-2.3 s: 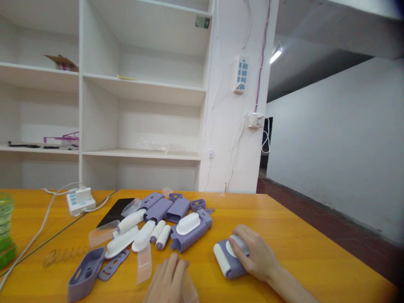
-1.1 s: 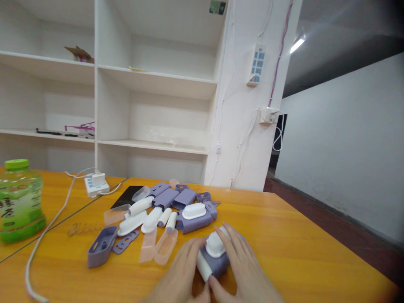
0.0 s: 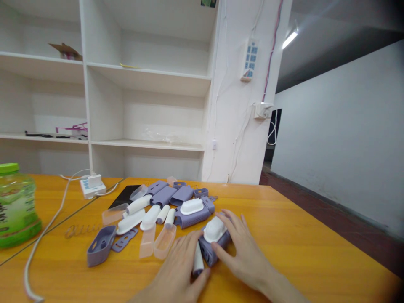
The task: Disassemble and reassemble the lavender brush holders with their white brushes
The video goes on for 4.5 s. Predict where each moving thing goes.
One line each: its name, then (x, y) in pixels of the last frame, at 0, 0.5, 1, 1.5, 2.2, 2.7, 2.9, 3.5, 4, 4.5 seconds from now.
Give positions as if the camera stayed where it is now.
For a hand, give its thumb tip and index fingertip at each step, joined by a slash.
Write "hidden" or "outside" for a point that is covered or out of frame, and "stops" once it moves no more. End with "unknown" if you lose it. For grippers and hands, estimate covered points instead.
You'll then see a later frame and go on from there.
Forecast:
lavender brush holder body: (215, 246) (214, 243) (210, 256) (207, 257) (209, 256) (209, 248) (207, 249) (201, 260) (190, 246) (191, 256)
white oval brush: (215, 229) (217, 227) (210, 238) (203, 243) (205, 245) (206, 238) (204, 239) (200, 251) (190, 234) (192, 242)
white roller with lavender ends: (198, 258) (187, 241) (177, 238) (166, 234) stops
lavender end cap: hidden (233, 224) (239, 247) (230, 248) (235, 244) (238, 236) (237, 237) (234, 256) (250, 233) (267, 241)
metal coil spring: hidden hidden hidden hidden hidden hidden hidden hidden (229, 233) (242, 248)
left hand: (201, 273)/(205, 234) (174, 254)/(192, 228) (170, 229)/(178, 217) (195, 275)/(197, 226) (195, 272)/(200, 230) (200, 262)/(201, 226) (199, 262)/(199, 230) (192, 278)/(197, 239) (184, 257)/(186, 219) (182, 267)/(192, 229)
right hand: (215, 243)/(216, 215) (224, 230)/(223, 218) (227, 227)/(228, 239) (224, 237)/(225, 244) (230, 237)/(217, 234) (229, 229)/(224, 233) (228, 230)/(223, 233) (226, 248)/(213, 241) (247, 221)/(248, 242) (257, 229)/(269, 246)

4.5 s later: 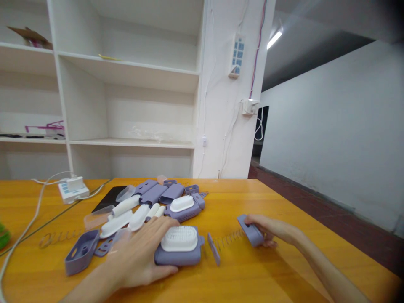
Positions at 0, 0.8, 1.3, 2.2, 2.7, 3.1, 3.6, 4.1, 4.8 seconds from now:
lavender brush holder body: (179, 252) (185, 226) (191, 226) (191, 226) (191, 226) (191, 226) (191, 226) (191, 226) (187, 226)
white oval brush: (179, 238) (184, 217) (193, 216) (193, 216) (193, 216) (193, 216) (193, 216) (193, 216) (187, 213)
lavender end cap: (251, 231) (238, 233) (238, 233) (234, 240) (221, 248) (219, 259) (204, 273) (209, 246) (162, 230)
metal coil spring: (230, 239) (215, 243) (215, 254) (205, 272) (197, 276) (189, 273) (150, 278) hidden hidden
lavender slotted plate: (214, 249) (202, 248) (200, 261) (183, 277) (154, 223) (149, 226) (139, 233) stops
left hand: (170, 264)/(179, 226) (184, 239)/(183, 206) (203, 284)/(209, 251) (194, 246)/(186, 262) (162, 218)/(157, 218) (182, 240)/(180, 233) (193, 279)/(193, 275) (164, 211)/(166, 214) (169, 225)/(173, 209)
right hand: (243, 220)/(254, 235) (211, 256)/(204, 247) (206, 271)/(201, 262) (197, 280)/(195, 263) (211, 293)/(202, 246) outside/(200, 241) (197, 287)/(185, 246) (194, 283)/(194, 226) (184, 216)/(190, 197)

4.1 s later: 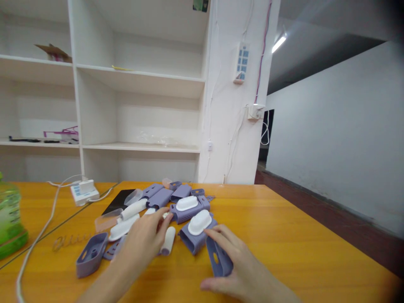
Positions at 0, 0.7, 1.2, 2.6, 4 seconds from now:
lavender brush holder body: (198, 233) (195, 234) (200, 237) (211, 282) (211, 281)
white oval brush: (200, 222) (195, 220) (201, 221) (213, 280) (206, 273)
lavender end cap: (218, 256) (172, 237) hidden (177, 233) (177, 233)
left hand: (172, 218)/(174, 221) (178, 232)/(182, 216) (183, 236)/(193, 226) outside/(211, 242) (205, 300)/(211, 241)
right hand: (204, 295)/(202, 234) (193, 223)/(198, 204) (195, 234)/(202, 216) outside/(208, 245) outside/(204, 239)

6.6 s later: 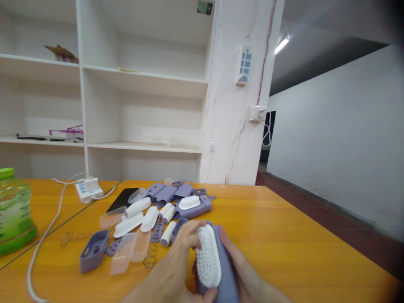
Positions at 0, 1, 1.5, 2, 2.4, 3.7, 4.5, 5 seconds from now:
lavender brush holder body: (221, 268) (217, 254) (215, 255) (217, 240) (209, 228) (210, 218) stops
white oval brush: (208, 256) (202, 247) (199, 246) (198, 241) (188, 238) (188, 238) hidden hidden
black smartphone: (122, 199) (122, 199) (122, 199) (122, 199) (122, 196) hidden (197, 246) (197, 250)
left hand: (206, 282)/(203, 246) (210, 246)/(202, 237) (207, 249)/(204, 235) (201, 258)/(200, 230) (130, 183)/(128, 181) unknown
right hand: (220, 222)/(194, 244) (209, 220)/(200, 231) (206, 222)/(197, 221) (220, 209)/(212, 215) (212, 220)/(216, 208) (220, 218)/(215, 207) (204, 240)/(200, 222) (203, 242)/(198, 226)

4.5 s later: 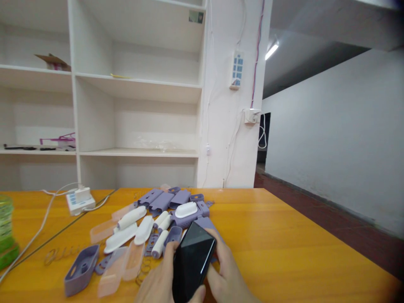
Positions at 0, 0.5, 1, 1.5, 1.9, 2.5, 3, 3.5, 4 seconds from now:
black smartphone: (193, 261) (192, 265) (191, 265) (190, 267) stops
right hand: (200, 253)/(195, 233) (198, 256)/(193, 237) (198, 256)/(193, 235) (199, 259)/(193, 234) (198, 259)/(193, 234) (197, 260)/(192, 232) (197, 261)/(191, 234) (195, 261)/(191, 235) (195, 262)/(189, 238)

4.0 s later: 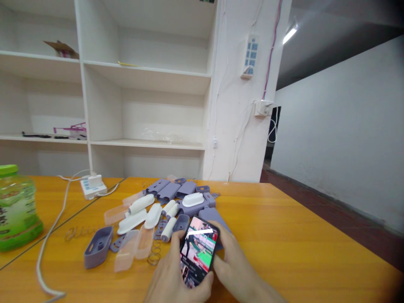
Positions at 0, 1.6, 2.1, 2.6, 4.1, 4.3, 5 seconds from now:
lavender brush holder body: (214, 217) (214, 217) (214, 217) (214, 217) (225, 219) (226, 219) (229, 228)
black smartphone: (199, 252) (271, 230) (264, 213) (270, 213) stops
right hand: (205, 248)/(198, 225) (277, 245)/(270, 228) (270, 207)/(272, 205) (233, 203)/(231, 206) (213, 250)/(205, 225) (216, 253)/(205, 225) (216, 266)/(208, 227)

